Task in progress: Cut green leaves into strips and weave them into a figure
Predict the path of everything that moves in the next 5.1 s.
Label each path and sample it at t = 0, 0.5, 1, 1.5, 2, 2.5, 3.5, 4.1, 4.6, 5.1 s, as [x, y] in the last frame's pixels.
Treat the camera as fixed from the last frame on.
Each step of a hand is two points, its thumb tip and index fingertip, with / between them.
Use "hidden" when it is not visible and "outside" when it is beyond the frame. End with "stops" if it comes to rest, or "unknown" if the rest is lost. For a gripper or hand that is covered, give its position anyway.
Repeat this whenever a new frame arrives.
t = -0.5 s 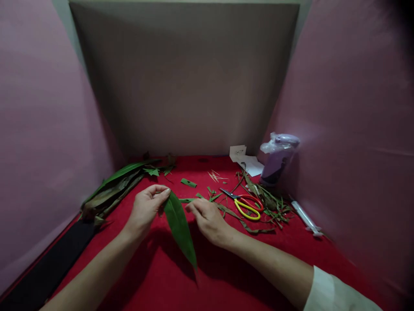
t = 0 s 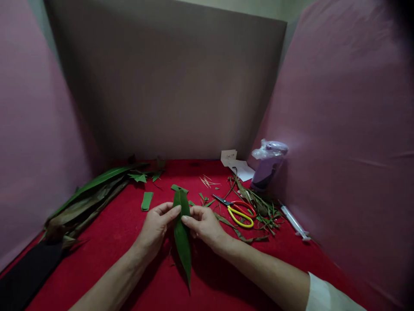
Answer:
broad green leaf: [182, 234] [176, 234] [170, 242] [171, 244] [168, 248] [171, 245] [180, 220] [140, 194] [156, 197] [163, 201]
scissors with red and yellow handles: [235, 210] [234, 210] [234, 201] [215, 221] [216, 223] [215, 223] [199, 229] [197, 238] [197, 233] [202, 228]
left hand: [182, 204]/[182, 207] [180, 209]/[177, 212] [180, 211]/[178, 211] [183, 217]/[181, 221] [185, 219]/[179, 225] [183, 218]/[180, 223] [180, 209]/[182, 209] [142, 197]/[139, 197] [158, 203]/[157, 201] [165, 206]/[165, 201]
right hand: [181, 215]/[186, 223] [237, 206]/[234, 205] [233, 207]/[228, 196] [206, 237]/[205, 214] [205, 240]/[206, 223] [205, 225]/[207, 222] [184, 232]/[191, 215] [181, 242]/[190, 222] [181, 231]/[190, 220] [190, 221]/[194, 222]

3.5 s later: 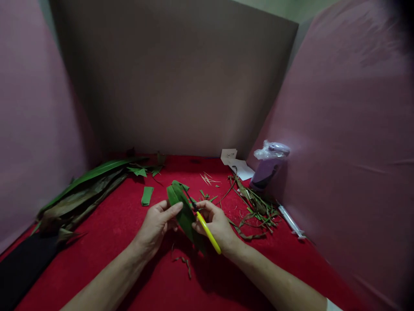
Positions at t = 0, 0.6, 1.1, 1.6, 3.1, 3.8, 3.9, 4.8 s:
broad green leaf: [184, 215] [143, 187] [159, 192] [166, 196] [168, 195] [181, 212] [184, 217] [193, 235]
scissors with red and yellow handles: [204, 225] [201, 233] [202, 228] [207, 224] [210, 225] [228, 201] [229, 200] [234, 200]
left hand: [185, 204]/[185, 204] [144, 190]/[141, 191] [161, 198]/[161, 195] [169, 201]/[169, 196] [171, 201]/[173, 196] [185, 209]/[185, 205] [188, 212]/[188, 209] [198, 220]/[195, 223]
right hand: [188, 227]/[194, 211] [186, 238]/[193, 218] [186, 226]/[193, 216] [195, 217]/[197, 218] [196, 215]/[200, 220] [230, 199]/[227, 198] [223, 200]/[219, 200] [195, 225]/[197, 227]

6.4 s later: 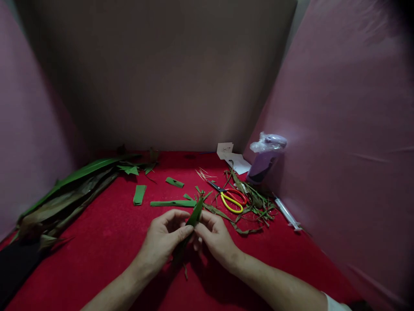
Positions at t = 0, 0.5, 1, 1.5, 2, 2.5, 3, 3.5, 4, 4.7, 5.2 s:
broad green leaf: [190, 230] [187, 230] [190, 231] [191, 233] [190, 230] [194, 223] [185, 209] [174, 212] [179, 210] [166, 202] [148, 194]
scissors with red and yellow handles: [228, 197] [228, 197] [228, 197] [228, 197] [228, 197] [228, 197] [228, 197] [228, 197] [228, 197] [226, 202] [207, 239]
left hand: [195, 225]/[194, 218] [193, 225]/[190, 218] [195, 228]/[188, 223] [196, 224]/[193, 229] [195, 229]/[186, 234] [194, 228]/[188, 234] [167, 201]/[164, 189] [181, 210]/[184, 208] [186, 212]/[186, 213] [171, 203]/[164, 211] [155, 196]/[153, 197]
right hand: [191, 223]/[188, 225] [193, 221]/[189, 225] [191, 222]/[190, 226] [197, 214]/[199, 222] [202, 209]/[201, 212] [211, 201]/[214, 207] [202, 215]/[203, 212] [200, 213]/[196, 219] [199, 210]/[200, 218] [221, 209]/[218, 190] [198, 261]/[197, 234]

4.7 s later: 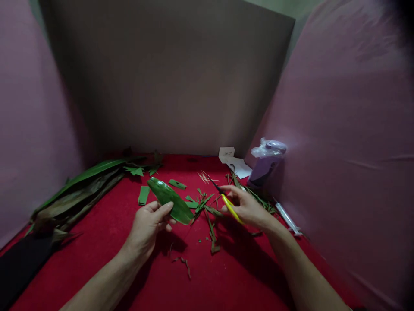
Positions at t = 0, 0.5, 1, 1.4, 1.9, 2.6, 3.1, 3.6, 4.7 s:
broad green leaf: [171, 201] [154, 193] [161, 195] [163, 196] [162, 196] [160, 195] [164, 198] [165, 197] [172, 201]
scissors with red and yellow handles: [228, 203] [210, 237] [207, 239] [207, 240] [207, 239] [205, 238] [205, 240] stops
left hand: [176, 203]/[169, 210] [161, 195]/[159, 197] [168, 198]/[168, 199] [169, 198]/[168, 198] [169, 199]/[168, 198] [171, 199]/[164, 203] [174, 203]/[170, 205] [172, 202]/[170, 206] [177, 205]/[174, 211]
right hand: [222, 210]/[219, 192] [200, 259]/[199, 233] [195, 262]/[201, 240] [194, 262]/[200, 239] [193, 258]/[204, 243] [194, 256]/[196, 233] [192, 256]/[201, 239] [193, 255]/[199, 240] [190, 259]/[194, 234]

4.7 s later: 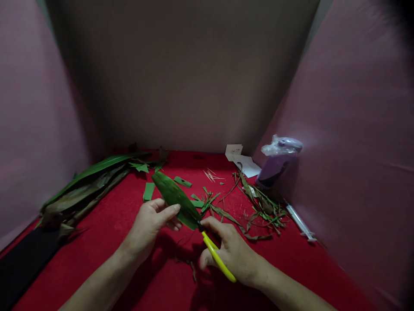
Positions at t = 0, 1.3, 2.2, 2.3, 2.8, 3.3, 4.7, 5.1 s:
broad green leaf: [177, 200] [181, 205] [181, 205] [181, 205] [184, 207] [185, 208] [186, 214] [184, 215]
scissors with red and yellow handles: [210, 245] [208, 248] [208, 245] [208, 245] [209, 246] [207, 248] [207, 256] [207, 256]
right hand: [195, 261]/[199, 235] [194, 258]/[198, 232] [197, 258]/[199, 226] [197, 260]/[199, 224] [196, 262]/[198, 223] [194, 257]/[197, 224] [195, 264]/[195, 227] [190, 271]/[196, 224]

